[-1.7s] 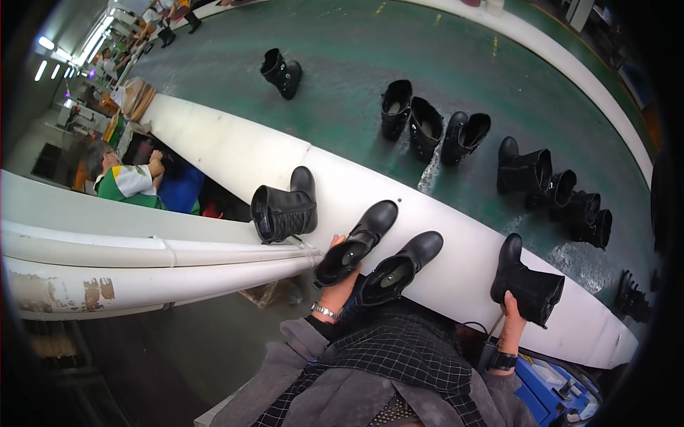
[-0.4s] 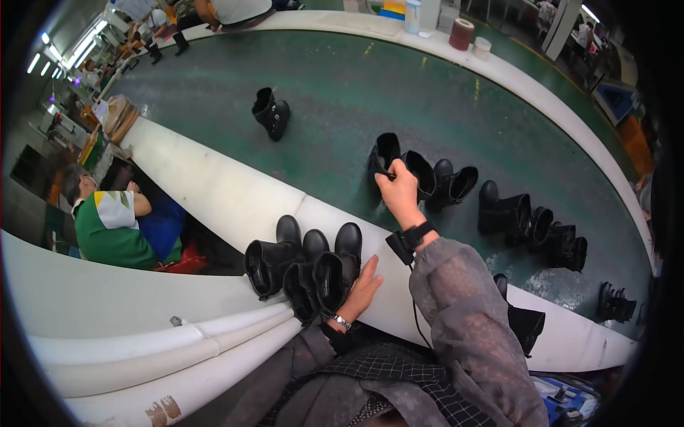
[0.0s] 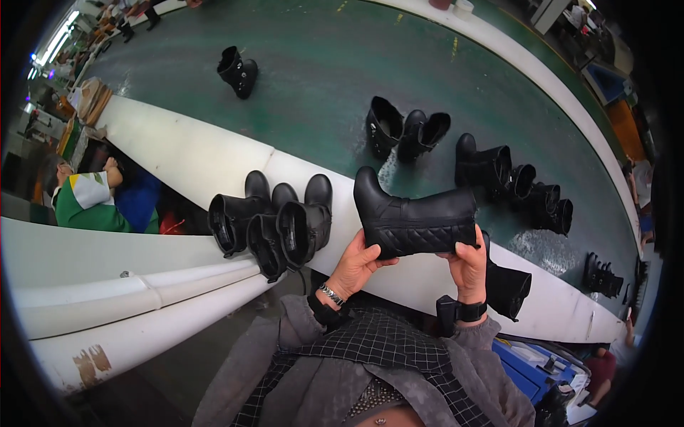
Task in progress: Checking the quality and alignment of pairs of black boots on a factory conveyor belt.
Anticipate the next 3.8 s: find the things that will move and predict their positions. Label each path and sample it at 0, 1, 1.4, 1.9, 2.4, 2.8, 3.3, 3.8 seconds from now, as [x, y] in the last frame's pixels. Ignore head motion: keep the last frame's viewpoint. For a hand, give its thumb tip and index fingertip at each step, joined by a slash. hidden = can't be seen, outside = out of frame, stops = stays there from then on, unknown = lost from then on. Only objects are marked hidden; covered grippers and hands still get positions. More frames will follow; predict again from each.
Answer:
black quilted buckle boot: [306, 224] [306, 224] [309, 221] [357, 229] [389, 244] [377, 254] [400, 262] [397, 263]
black quilted buckle boot: [413, 219] [449, 251] [448, 251] [458, 247] [461, 254] [458, 258] [421, 265] [429, 266]
left hand: [376, 243]/[383, 223] [380, 276]/[368, 251] [339, 247]/[318, 239] [361, 236]/[362, 226] [381, 251]/[390, 243] [379, 265]/[377, 250] [385, 284]/[381, 257] [380, 254]/[378, 234]
right hand: [456, 244]/[458, 222] [444, 268]/[435, 253] [435, 270]/[443, 250] [452, 262]/[442, 248] [458, 266]/[441, 249] [444, 275]/[440, 257] [403, 289]/[429, 257] [424, 278]/[436, 254]

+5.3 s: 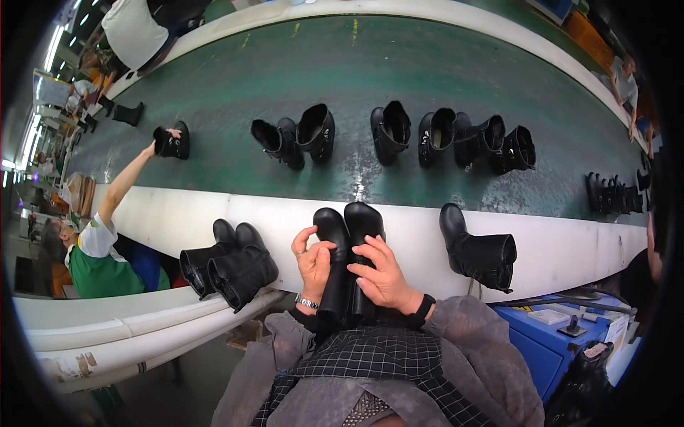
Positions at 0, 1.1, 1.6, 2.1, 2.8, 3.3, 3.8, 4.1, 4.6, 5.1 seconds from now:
black quilted buckle boot: [332, 265] [324, 253] [329, 253] [331, 250] [344, 245] [338, 248] [335, 274] [319, 267] [188, 187] [202, 160]
black quilted buckle boot: [364, 256] [396, 227] [404, 233] [402, 227] [380, 240] [373, 241] [362, 274] [355, 267] [211, 165] [220, 141]
left hand: [324, 249]/[327, 241] [291, 248]/[315, 234] [318, 258]/[312, 247] [317, 253]/[315, 242] [341, 242]/[355, 250] [330, 240]/[346, 247] [323, 251]/[329, 244] [293, 257]/[302, 250] [309, 263]/[308, 259] [316, 268]/[313, 262]
right hand: [359, 280]/[353, 265] [389, 233]/[388, 213] [397, 225]/[404, 219] [392, 226]/[397, 215] [385, 223]/[364, 240] [377, 218]/[357, 239] [346, 262]/[323, 255] [326, 227]/[323, 260] [164, 161]/[180, 174] [222, 166]/[219, 136]

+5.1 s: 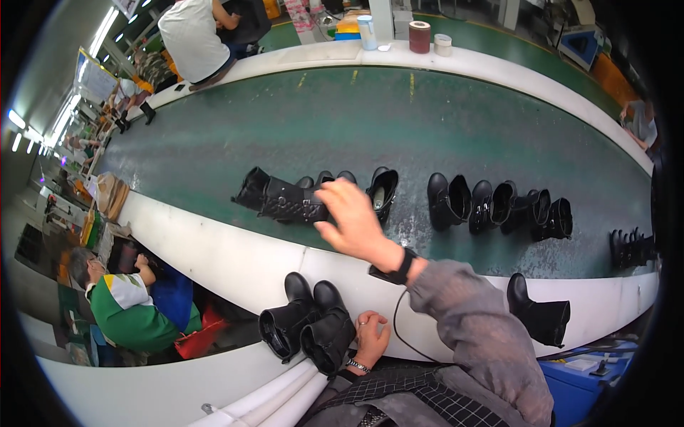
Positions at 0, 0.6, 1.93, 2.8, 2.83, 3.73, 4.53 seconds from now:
black quilted buckle boot: [346, 178] [340, 184] [455, 303] [392, 317] [392, 316] [394, 322] [393, 315]
black quilted buckle boot: [383, 192] [383, 171] [493, 317] [479, 331] stops
left hand: [387, 327]/[385, 321] [394, 325]/[391, 321] [444, 367]/[427, 348] [408, 352]/[410, 336] [408, 351]/[411, 336] [412, 354]/[416, 341] [415, 351]/[417, 338]
right hand: [321, 221]/[324, 189] [351, 205]/[360, 198] [449, 389]/[504, 351] [477, 354]/[479, 340] stops

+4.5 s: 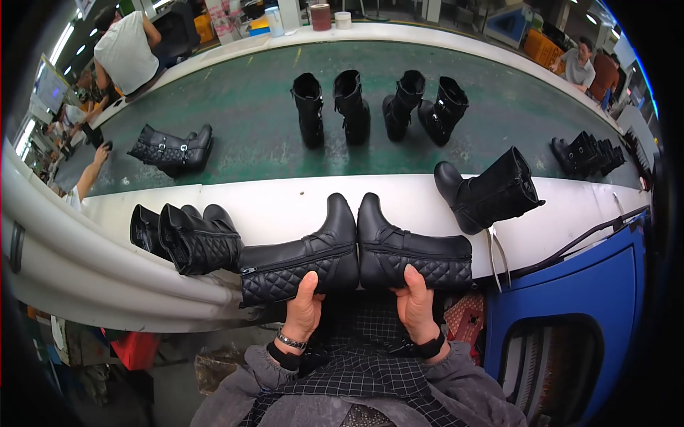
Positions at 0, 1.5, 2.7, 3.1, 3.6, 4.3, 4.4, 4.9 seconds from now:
black quilted buckle boot: [487, 193] [487, 193] [481, 203] [418, 248] [412, 251] [414, 251] [417, 250] [496, 217]
black quilted buckle boot: [410, 252] [516, 291] [547, 221] stops
right hand: [409, 268]/[403, 255] [516, 310]/[530, 286] [460, 216]/[472, 201] [415, 265]/[412, 252] [410, 270]/[400, 259] [407, 271]/[403, 258] [412, 268]/[411, 253] [475, 256]/[495, 231]

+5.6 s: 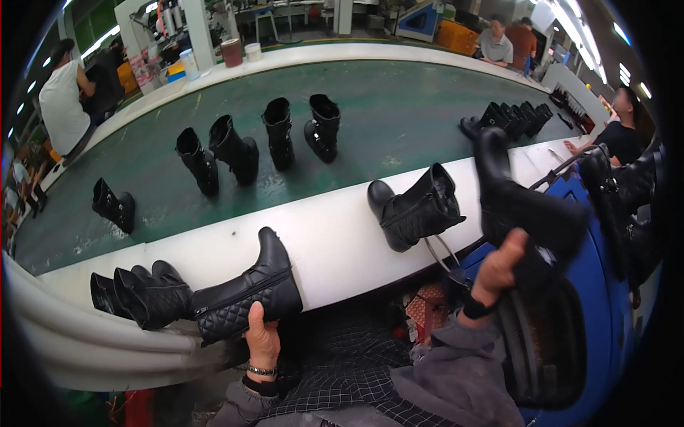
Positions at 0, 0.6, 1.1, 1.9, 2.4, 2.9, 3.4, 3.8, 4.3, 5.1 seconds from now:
black quilted buckle boot: [250, 295] [240, 293] [271, 268] [270, 261] [265, 260] [268, 261] [272, 245] [294, 237] [292, 231] [293, 288]
black quilted buckle boot: [524, 213] [376, 234] [343, 248] [347, 247] [350, 228] [350, 232] [353, 218] [337, 225] [335, 217] [323, 276]
left hand: [256, 304]/[255, 288] [263, 299]/[255, 284] [238, 269]/[241, 253] [253, 261]/[249, 251] [251, 263]/[233, 253] [259, 272]/[245, 253] [258, 244]/[256, 224] [270, 228]/[301, 233] [266, 222]/[304, 235] [294, 305]/[285, 277]
right hand: [515, 236]/[526, 232] [380, 246]/[387, 223] [363, 228]/[334, 216] [364, 219]/[328, 231] [391, 210]/[350, 208] [369, 226]/[351, 216] [365, 211]/[349, 198] [345, 204]/[321, 224] [341, 201]/[317, 218] [285, 274]/[253, 243]

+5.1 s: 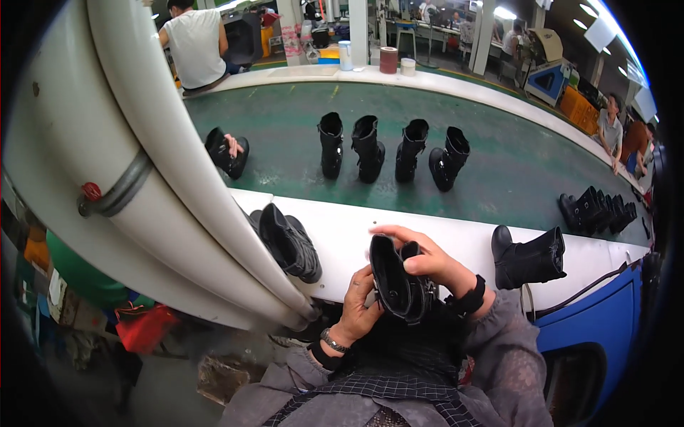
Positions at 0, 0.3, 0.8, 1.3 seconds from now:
black quilted buckle boot: [392, 280] [373, 248] [256, 152] [255, 151]
black quilted buckle boot: [418, 280] [407, 267] [278, 157] [285, 163]
left hand: [383, 295]/[383, 271] [344, 274]/[346, 259] [356, 283]/[350, 273] [359, 280]/[353, 276]
right hand: [407, 262]/[379, 232] [372, 185]/[379, 212] [254, 114]/[265, 130] [283, 146]/[303, 121]

